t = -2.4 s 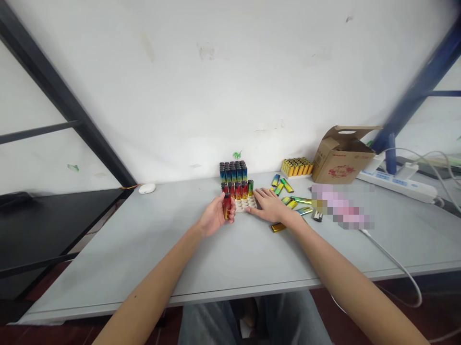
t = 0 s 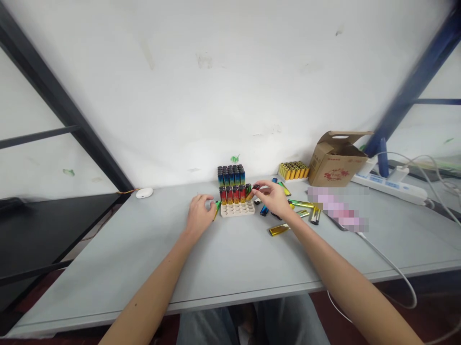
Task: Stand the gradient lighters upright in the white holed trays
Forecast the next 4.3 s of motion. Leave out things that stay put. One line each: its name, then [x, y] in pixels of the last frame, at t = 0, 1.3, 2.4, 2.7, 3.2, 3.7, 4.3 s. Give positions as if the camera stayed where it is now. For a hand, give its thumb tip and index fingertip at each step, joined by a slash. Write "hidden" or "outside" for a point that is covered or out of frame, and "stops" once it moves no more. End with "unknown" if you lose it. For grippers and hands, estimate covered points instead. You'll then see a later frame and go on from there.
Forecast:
green-yellow gradient lighter: [216, 210] [213, 206] [204, 197] [207, 201] [205, 200] [217, 209] [220, 210]
left hand: [212, 203]/[214, 200] [212, 209]/[213, 205] [206, 199]/[208, 195] [208, 201]/[209, 198] [203, 189]/[209, 192] [217, 195]/[219, 210] [221, 201]/[223, 210]
right hand: [253, 190]/[254, 187] [254, 192]/[252, 183] [251, 201]/[255, 191] [274, 188]/[271, 184] [260, 200]/[258, 192] [245, 209]/[248, 197] [246, 208]/[248, 198]

